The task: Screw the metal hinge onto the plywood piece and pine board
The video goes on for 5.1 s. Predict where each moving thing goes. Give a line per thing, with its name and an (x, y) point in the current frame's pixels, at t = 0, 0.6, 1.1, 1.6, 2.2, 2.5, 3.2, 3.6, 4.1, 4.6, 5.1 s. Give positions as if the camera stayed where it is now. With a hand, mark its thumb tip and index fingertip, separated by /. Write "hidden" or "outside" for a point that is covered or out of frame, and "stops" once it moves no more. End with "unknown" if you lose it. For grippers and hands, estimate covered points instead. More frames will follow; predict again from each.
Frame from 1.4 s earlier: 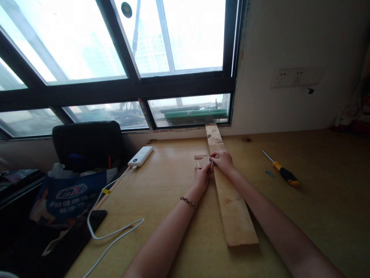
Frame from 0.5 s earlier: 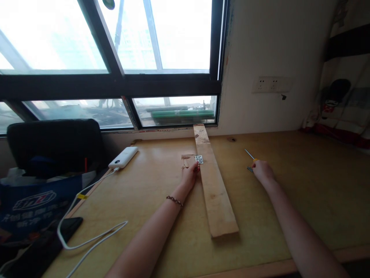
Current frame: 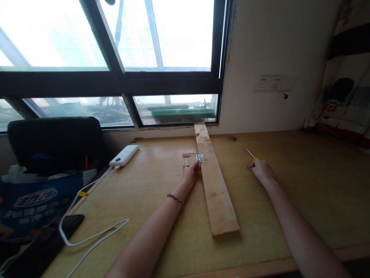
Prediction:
left hand: (200, 160)/(197, 160) (200, 161)/(197, 159) (199, 161)/(197, 160) (198, 161)/(196, 159) (199, 160)/(197, 160) (199, 161)/(197, 160) (198, 160)/(197, 159) (198, 159)/(197, 159) (199, 160)/(197, 159) (198, 160)/(196, 162) (191, 158)/(191, 161)
right hand: (254, 167)/(252, 168) (203, 148)/(204, 148) (202, 153)/(202, 153) (202, 153)/(201, 153) (202, 153)/(201, 153) (203, 153)/(202, 153) (202, 153)/(201, 153) (202, 153)/(200, 153) (201, 153)/(200, 153) (199, 165)/(197, 146) (197, 165)/(196, 147)

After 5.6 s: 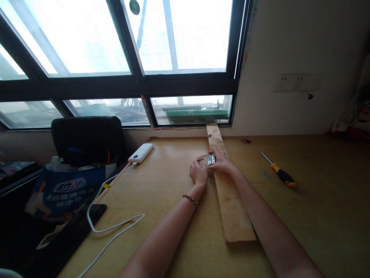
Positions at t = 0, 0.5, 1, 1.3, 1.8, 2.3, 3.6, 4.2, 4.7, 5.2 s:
yellow and black screwdriver: (280, 173) (280, 173) (280, 173) (289, 175) (266, 165) (226, 178) (185, 161) (186, 159) (169, 135) (193, 130)
left hand: (203, 165)/(201, 161) (202, 164)/(200, 160) (209, 163)/(203, 153) (213, 166)/(212, 164) (218, 169)/(219, 161) (224, 165)/(220, 168) (194, 159)/(192, 160) (196, 162)/(192, 162) (179, 128)/(174, 137) (199, 122)/(196, 129)
right hand: (211, 167)/(209, 149) (212, 159)/(215, 146) (277, 166)/(277, 167) (280, 174)/(283, 172) (256, 165)/(255, 162) (241, 181)/(230, 180) (208, 167)/(208, 147) (209, 168)/(209, 145) (208, 168)/(210, 149) (208, 167)/(210, 153)

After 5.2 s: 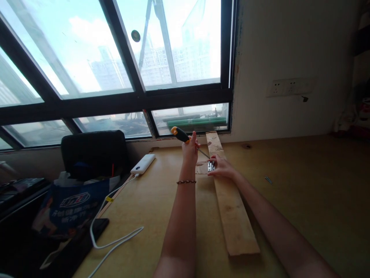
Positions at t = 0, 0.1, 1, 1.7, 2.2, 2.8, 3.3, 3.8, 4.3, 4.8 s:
yellow and black screwdriver: (188, 141) (189, 141) (193, 142) (198, 140) (200, 140) (196, 141) (203, 143) (200, 139) stops
left hand: (195, 132)/(193, 138) (196, 133)/(194, 139) (201, 135)/(197, 141) (207, 136)/(204, 143) (211, 143)/(201, 143) (204, 143)/(195, 139) (212, 150)/(205, 143) (209, 143)/(203, 140) (204, 141)/(200, 139) (205, 142)/(200, 139)

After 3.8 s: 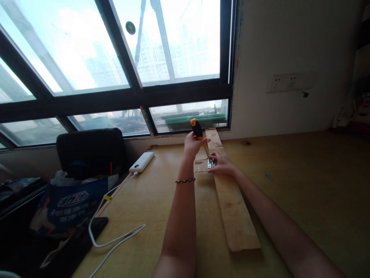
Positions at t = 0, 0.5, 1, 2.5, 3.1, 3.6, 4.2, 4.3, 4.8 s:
yellow and black screwdriver: (199, 136) (197, 136) (198, 136) (201, 139) (190, 134) (190, 134) (196, 135) stops
left hand: (209, 139)/(203, 136) (204, 138)/(199, 135) (205, 139)/(200, 135) (208, 140)/(201, 137) (196, 131)/(189, 129) (196, 131)/(189, 128) (202, 133)/(195, 130) stops
right hand: (209, 173)/(209, 158) (209, 172)/(209, 158) (208, 172)/(209, 158) (209, 172)/(209, 158) (209, 173)/(207, 157) (213, 169)/(214, 151) stops

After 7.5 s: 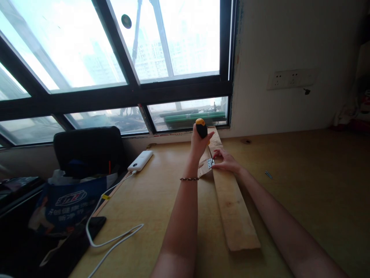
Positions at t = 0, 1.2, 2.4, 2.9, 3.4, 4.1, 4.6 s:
yellow and black screwdriver: (204, 135) (210, 134) (213, 134) (213, 134) (213, 134) (209, 135) (209, 135)
left hand: (214, 133)/(203, 126) (215, 139)/(212, 135) (221, 138)/(214, 133) (220, 139)/(215, 136) (217, 141)/(216, 135) (218, 138)/(209, 135) (214, 139)/(211, 134)

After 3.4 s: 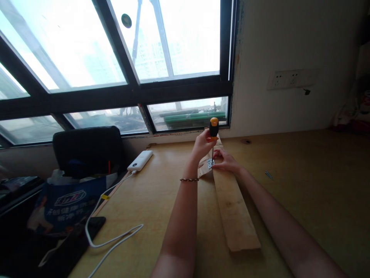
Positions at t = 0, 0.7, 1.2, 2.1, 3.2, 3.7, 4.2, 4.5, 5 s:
yellow and black screwdriver: (213, 134) (209, 135) (209, 135) (214, 136) (206, 131) (199, 130) (203, 135) (205, 161) (179, 175)
left hand: (217, 141)/(216, 135) (218, 138)/(209, 135) (214, 139)/(211, 134) (220, 142)/(212, 132) (213, 134)/(208, 129) (204, 132)/(200, 127) (208, 127)/(205, 130) (210, 153)/(207, 156) (183, 178)/(180, 175)
right hand: (213, 167)/(213, 152) (213, 167)/(213, 152) (213, 167)/(213, 152) (213, 167)/(213, 152) (213, 167)/(213, 152) (213, 168)/(212, 154) (213, 168)/(212, 154) (213, 168)/(212, 155) (252, 163)/(254, 168)

